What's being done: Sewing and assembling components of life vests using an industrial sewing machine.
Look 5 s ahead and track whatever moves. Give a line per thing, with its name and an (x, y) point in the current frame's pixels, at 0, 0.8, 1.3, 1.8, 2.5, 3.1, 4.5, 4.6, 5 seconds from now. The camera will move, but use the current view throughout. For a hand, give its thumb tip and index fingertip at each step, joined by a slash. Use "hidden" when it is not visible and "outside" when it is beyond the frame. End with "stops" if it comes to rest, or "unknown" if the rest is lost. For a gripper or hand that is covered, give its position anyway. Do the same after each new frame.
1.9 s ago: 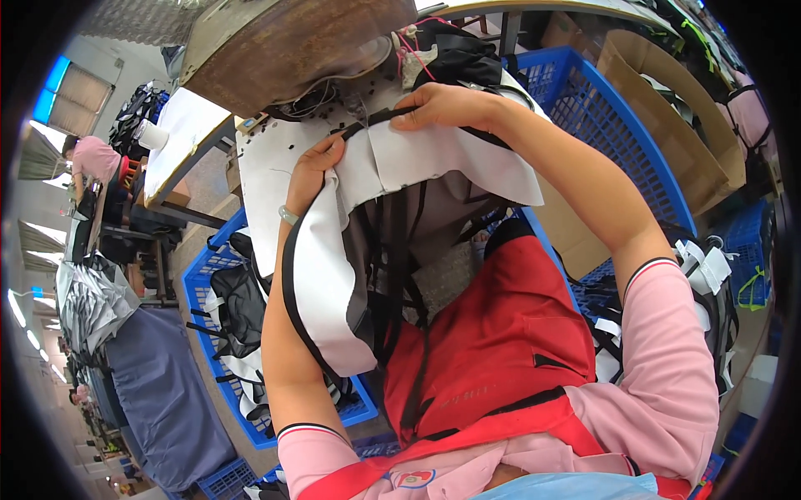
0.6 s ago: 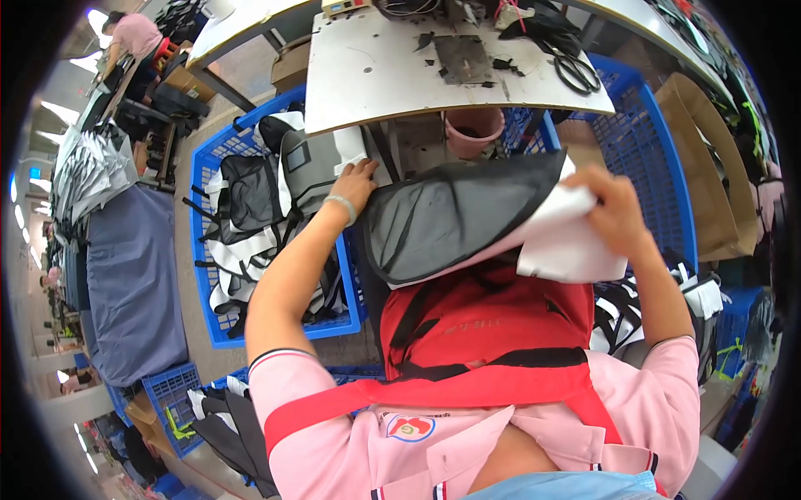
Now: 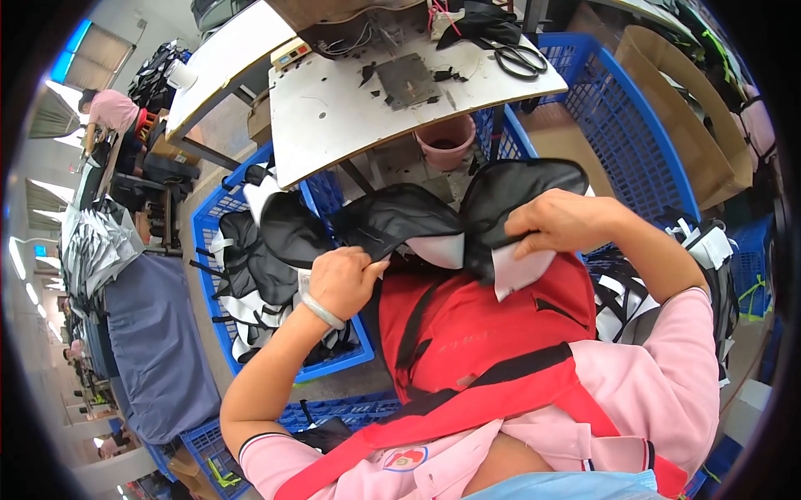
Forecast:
grey and black mesh vest panel: (523, 200) (506, 163) (483, 133) (487, 127) (730, 252) (722, 419) hidden hidden hidden
grey and black mesh vest panel: (398, 222) (431, 142) (411, 148) (423, 141) (715, 150) hidden hidden hidden hidden
grey and black mesh vest panel: (292, 227) (379, 179) (373, 152) (369, 136) (376, 229) (367, 214) (418, 237) (427, 233) (437, 207)
grey and black mesh vest panel: hidden hidden hidden hidden hidden hidden (297, 276) (300, 269) (296, 251)
left hand: (379, 265)/(360, 273) (395, 120)/(398, 118) (392, 74)/(392, 73) (371, 61)/(371, 58) (427, 236)/(429, 230) (420, 236)/(420, 229) (325, 299)/(321, 294) (333, 297)/(328, 290) (337, 246)/(334, 234)
right hand: (520, 259)/(517, 240) (472, 131)/(471, 118) (443, 75)/(447, 73) (445, 54)/(455, 55) unknown

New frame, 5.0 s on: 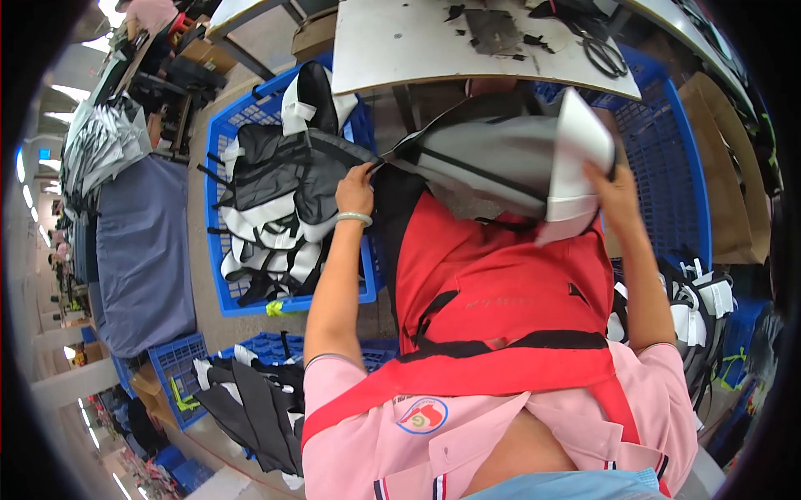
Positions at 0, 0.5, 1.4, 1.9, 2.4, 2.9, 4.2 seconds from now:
grey and black mesh vest panel: (494, 160) (631, 237) (613, 164) (588, 152) (582, 138) (625, 144) (658, 189)
grey and black mesh vest panel: (323, 169) (529, 266) (439, 128) (429, 114) (428, 112) (463, 192) (519, 187)
left hand: (369, 174)/(368, 161) (591, 252)/(598, 230) (496, 41)/(498, 36) (479, 20)/(481, 18) (465, 7)/(465, 4) (523, 72)/(531, 79) (408, 207)/(410, 199)
right hand: (586, 167)/(582, 166) (611, 205)/(589, 191) (551, 38)/(546, 43) (524, 18)/(518, 25) outside/(530, 4) (543, 172)/(522, 119) (655, 143)/(661, 151)

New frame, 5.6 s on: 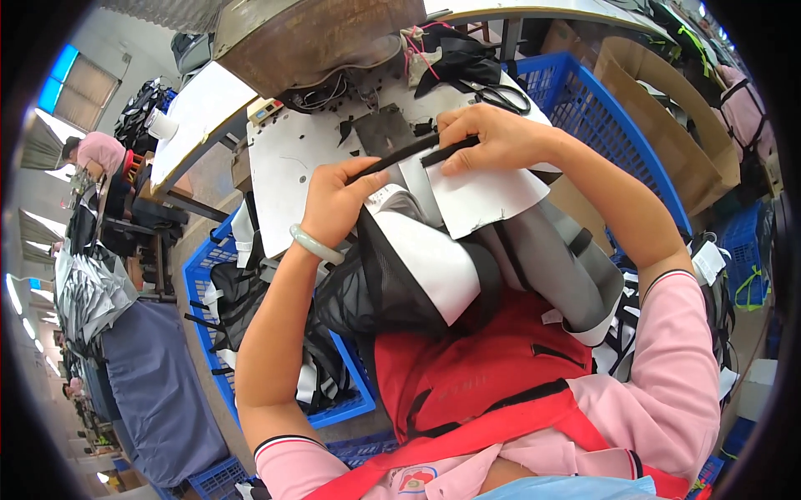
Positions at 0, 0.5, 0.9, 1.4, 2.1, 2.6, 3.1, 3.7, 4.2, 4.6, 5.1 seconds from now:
grey and black mesh vest panel: (538, 244) (520, 212) (521, 217) (526, 218) (627, 225) (703, 313) hidden hidden hidden hidden hidden
grey and black mesh vest panel: (425, 194) (404, 154) (396, 142) (392, 136) (616, 119) hidden hidden hidden hidden hidden hidden
grey and black mesh vest panel: (394, 275) (396, 244) (392, 242) (391, 236) (378, 339) (382, 343) (417, 350) (430, 332) (439, 430) (480, 313) (562, 357)
grey and black mesh vest panel: hidden hidden hidden hidden hidden hidden (310, 265) (310, 265) (341, 275) (353, 313) (387, 408)
left hand: (382, 178)/(385, 170) (374, 142)/(376, 136) (368, 130)/(371, 124) (363, 127)/(363, 121) (401, 278)/(405, 269) (412, 272)/(414, 263) (443, 273)/(448, 261) (320, 306)/(328, 292) (423, 270)/(409, 252) (302, 331)/(321, 337) (441, 320)/(424, 337)
right hand: (451, 172)/(450, 158) (431, 139)/(431, 127) (421, 126)/(426, 117) (419, 122)/(425, 110) (687, 136)/(691, 133) (740, 352)/(740, 361) (627, 250)/(624, 230) (495, 308)/(481, 297) (542, 368)/(487, 330) (593, 129)/(584, 134) (489, 348)/(459, 305)

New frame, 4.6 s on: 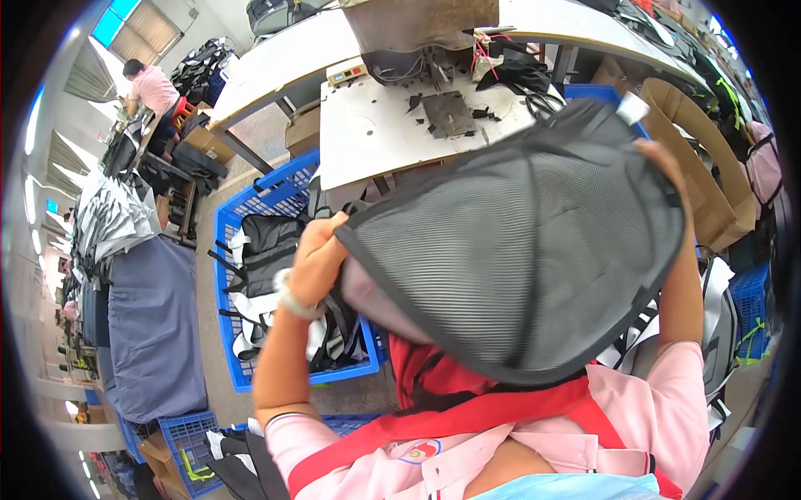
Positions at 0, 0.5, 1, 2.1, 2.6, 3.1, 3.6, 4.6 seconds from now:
grey and black mesh vest panel: (513, 250) (584, 287) (545, 214) (511, 163) (512, 159) (518, 158) (528, 199) (518, 233)
grey and black mesh vest panel: (390, 254) (418, 317) (401, 256) (390, 216) (396, 211) (403, 209) (458, 247) (454, 237)
left hand: (357, 228)/(371, 241) (485, 230)/(467, 248) (441, 162)/(446, 154) (435, 102)/(431, 100) (436, 98)/(432, 96) (437, 96)/(433, 91) (475, 129)/(475, 125) (384, 265)/(400, 252)
right hand: (618, 135)/(611, 141) (524, 257)/(501, 223) (495, 149)/(487, 148) (473, 98)/(469, 101) (474, 95)/(471, 95) (479, 96)/(476, 90) (492, 274)/(488, 278) (526, 219)/(523, 211)

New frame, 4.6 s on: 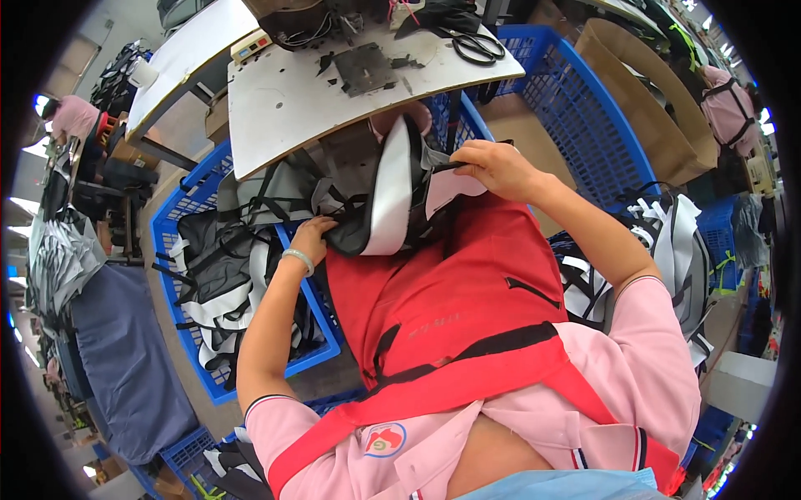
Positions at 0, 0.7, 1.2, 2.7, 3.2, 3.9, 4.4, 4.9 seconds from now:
grey and black mesh vest panel: (457, 187) (448, 217) (499, 189) (460, 107) (462, 107) (460, 102) (485, 129) (690, 205)
grey and black mesh vest panel: (388, 200) (383, 202) (415, 203) (381, 85) (378, 78) (381, 72) (413, 104) (649, 93)
grey and black mesh vest panel: (275, 194) hidden hidden (312, 156) (304, 153) (305, 153) (356, 196) (358, 227)
left hand: (321, 242)/(335, 225) (337, 182)/(331, 161) (378, 188)/(385, 176) (329, 68)/(331, 70) (323, 64)/(327, 66) (323, 61)/(328, 63) (343, 147)/(347, 142) (354, 205)/(363, 209)
right hand: (464, 171)/(459, 163) (446, 194)/(439, 184) (501, 150)/(490, 135) (433, 49)/(426, 39) (431, 40)/(430, 36) (432, 35)/(440, 35) (479, 103)/(475, 94) unknown

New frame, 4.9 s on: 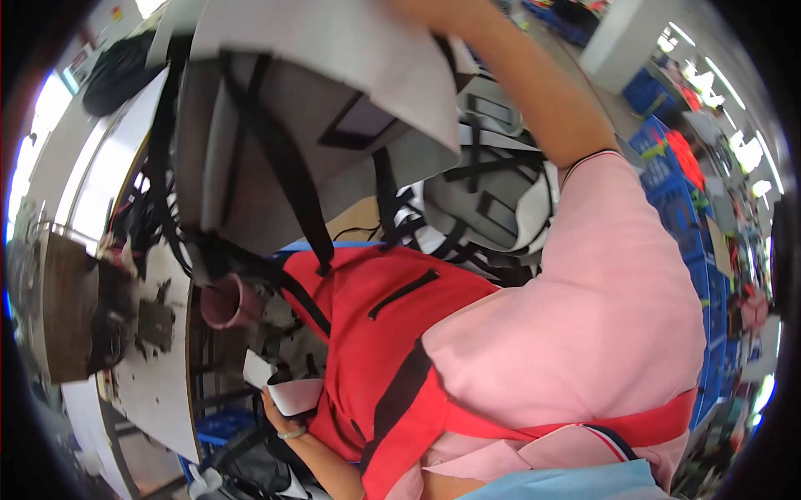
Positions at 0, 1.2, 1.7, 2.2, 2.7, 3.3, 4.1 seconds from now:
grey and black mesh vest panel: (325, 119) (591, 178) hidden hidden hidden hidden hidden
grey and black mesh vest panel: (288, 390) (273, 374) (278, 376) (287, 419) (285, 414) (257, 383) (263, 339)
grey and black mesh vest panel: hidden hidden (250, 467) (250, 467) (250, 467) (250, 467) (305, 497)
left hand: (264, 387)/(272, 380) (252, 377)/(258, 370) (249, 385)/(243, 374) (263, 419)/(258, 407) (249, 409)/(241, 403) (257, 381)/(262, 371) (358, 425)/(347, 430)
right hand: outside (595, 128)/(595, 126) (529, 59)/(528, 57) (230, 412)/(220, 407) (220, 371)/(224, 369) (290, 370)/(262, 354) (246, 194)/(236, 198)

